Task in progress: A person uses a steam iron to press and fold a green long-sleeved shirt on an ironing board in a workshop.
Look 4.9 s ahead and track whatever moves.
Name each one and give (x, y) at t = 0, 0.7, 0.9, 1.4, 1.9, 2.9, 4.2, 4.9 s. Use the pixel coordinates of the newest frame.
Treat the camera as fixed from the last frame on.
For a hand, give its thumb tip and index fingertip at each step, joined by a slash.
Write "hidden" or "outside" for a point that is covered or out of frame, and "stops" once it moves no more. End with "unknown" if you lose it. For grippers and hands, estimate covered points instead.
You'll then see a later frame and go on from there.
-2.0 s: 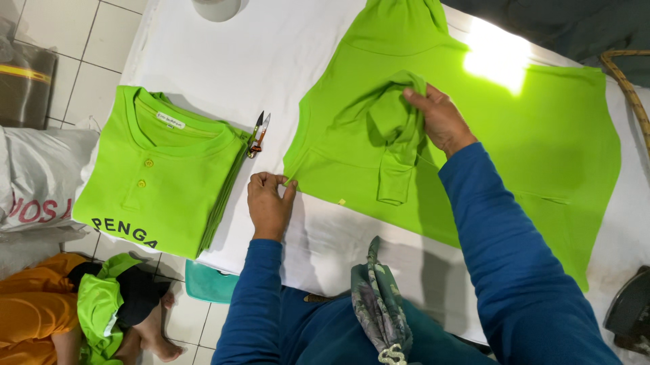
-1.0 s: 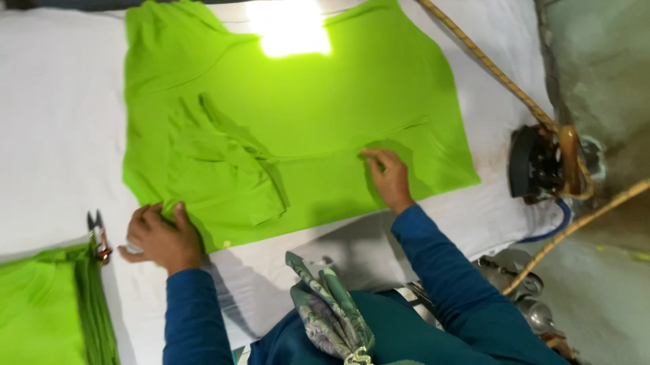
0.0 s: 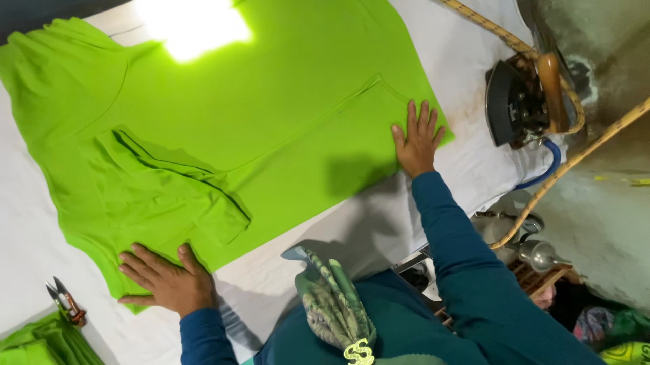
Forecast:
green long-sleeved shirt: (218, 132) (236, 136) (245, 140) (242, 136) (189, 172) (193, 166) (206, 164) (239, 140)
left hand: (181, 251)/(133, 253) (185, 251)/(138, 251) (185, 253)/(138, 254) (197, 258)/(171, 244) (147, 261)/(155, 224) (161, 302)/(130, 275) (137, 278)/(127, 277) (144, 290)/(142, 285)
right hand: (397, 132)/(414, 108) (383, 187)/(385, 190) (466, 230)/(471, 243) (243, 225)/(245, 210) (174, 262)/(175, 243) (211, 262)/(201, 255) outside (418, 129)/(406, 134)

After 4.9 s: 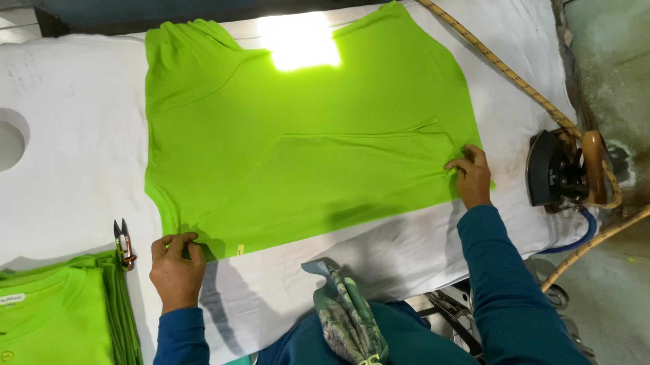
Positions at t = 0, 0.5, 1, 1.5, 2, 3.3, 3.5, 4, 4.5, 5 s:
green long-sleeved shirt: (310, 142) (315, 135) (305, 147) (289, 146) (291, 146) (320, 142) (324, 138) (325, 144) (311, 137) (309, 138)
left hand: (191, 251)/(192, 246) (305, 209)/(277, 181) (314, 180)/(293, 153) (323, 179)/(303, 148) (324, 181)/(308, 149) (308, 216)/(285, 185) (305, 217)/(281, 186) (231, 240)/(202, 216) (149, 167)/(148, 161) (153, 176)/(156, 154)
right hand: (464, 171)/(453, 172) (280, 149)/(291, 146) (426, 121)/(425, 123) (444, 145)/(445, 158) (447, 168)/(447, 150) (334, 186)/(338, 185) (440, 234)/(440, 239) (412, 277)/(426, 293) (363, 62)/(354, 56) (364, 48)/(347, 20)

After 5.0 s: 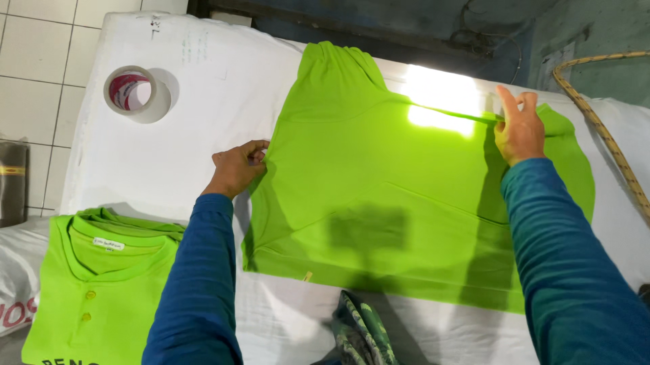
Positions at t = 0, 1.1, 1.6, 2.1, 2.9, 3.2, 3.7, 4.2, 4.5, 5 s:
green long-sleeved shirt: (411, 193) (405, 221) (404, 237) (402, 231) (397, 232) (386, 229) (395, 238) (429, 248) (422, 246) (412, 242)
left hand: (259, 174)/(269, 154) (259, 172)/(265, 174) (281, 188)/(268, 174) (409, 273)/(413, 249) (382, 274)/(390, 262) (429, 294)/(429, 281) (423, 299)/(430, 292) (240, 193)/(245, 185) (271, 171)/(258, 175) (264, 171)/(253, 169)
right hand: (506, 129)/(503, 98) (393, 175)/(390, 166) (341, 346)/(335, 339) (519, 250)/(542, 250) (550, 296)/(559, 293) (584, 229)/(586, 239) (564, 245)/(590, 234) (326, 278)/(322, 271) (295, 256)/(304, 250) (279, 264)/(282, 258)

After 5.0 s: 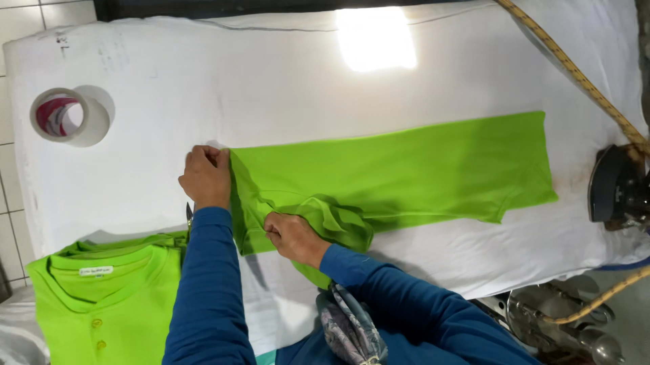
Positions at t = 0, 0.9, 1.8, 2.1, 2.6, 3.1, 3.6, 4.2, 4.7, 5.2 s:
green long-sleeved shirt: (386, 182) (370, 188) (400, 189) (394, 185) (399, 190) (399, 182) (393, 187) (411, 193) (401, 189) (394, 201)
left hand: (225, 160)/(213, 161) (411, 246)/(413, 204) (462, 204)/(473, 189) (467, 220)/(475, 203) (478, 241)/(478, 214) (473, 209)/(466, 174) (478, 210)/(459, 172) (384, 273)/(384, 256) (248, 249)/(251, 237) (227, 194)/(241, 182)
right hand: (270, 242)/(270, 236) (480, 223)/(484, 227) (514, 198)/(512, 189) (505, 207)/(511, 201) (528, 166)/(536, 152) (551, 122)/(561, 117) (466, 189)/(471, 182) (518, 297)/(536, 320) (349, 257)/(344, 243) (487, 265)/(474, 238)

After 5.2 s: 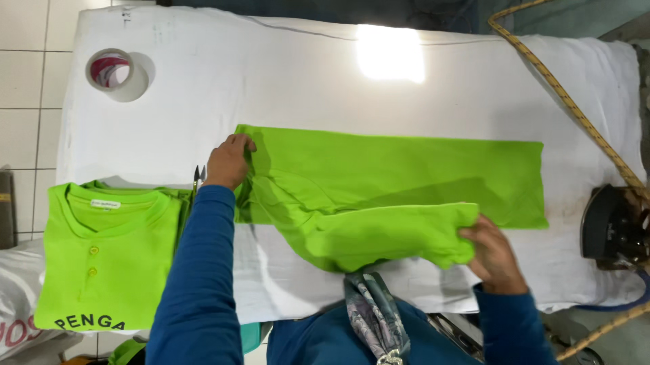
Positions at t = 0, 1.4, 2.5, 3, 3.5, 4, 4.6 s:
green long-sleeved shirt: (386, 188) (393, 179) (385, 177) (399, 173) (393, 178) stops
black steam iron with wooden handle: (617, 226) (617, 226) (617, 226) (617, 226) (619, 232) (612, 226) (380, 192)
left hand: (236, 162)/(251, 154) (384, 215)/(362, 173) (412, 200)/(397, 159) (413, 203)/(396, 157) (411, 204)/(394, 159) (415, 203)/(395, 158) (262, 152)/(263, 145)
right hand: (463, 256)/(455, 229) (515, 169)/(521, 167) (508, 185)/(510, 168) (495, 181)/(514, 162) (645, 239)/outside (631, 232)/(635, 230) (399, 201)/(392, 184)

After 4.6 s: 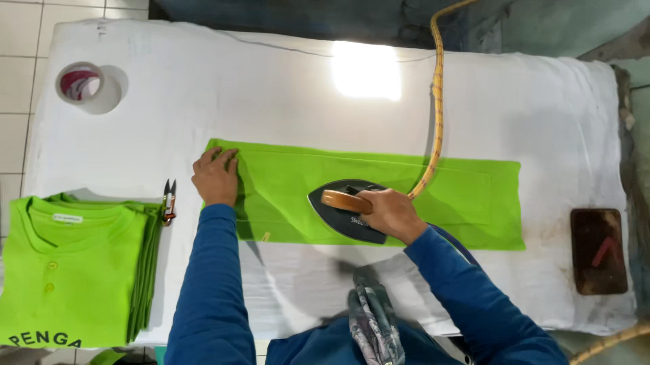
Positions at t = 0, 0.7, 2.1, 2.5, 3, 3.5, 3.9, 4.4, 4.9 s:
green long-sleeved shirt: (366, 198) (366, 198) (366, 198) (366, 198) (366, 198) (366, 198) (366, 198) (381, 201) (382, 207)
black steam iron with wooden handle: (350, 210) (332, 217) (488, 191) (503, 245) (579, 248) (615, 252) (614, 246) (610, 259) (610, 259)
left hand: (235, 166)/(235, 158) (250, 236)/(247, 225) (364, 247)/(350, 211) (431, 256)/(438, 226) (471, 269)/(482, 238) (618, 274)/outside (610, 289)/(643, 267) (473, 237)/(461, 202) (489, 228)/(468, 193)
right hand: (365, 221)/(359, 203) (349, 232)/(348, 224) (503, 198)/(507, 195) (524, 266)/(520, 255) (598, 262)/(603, 250) (643, 253)/(644, 263) (646, 255)/outside (500, 230)/(520, 229) (498, 216)/(507, 194)

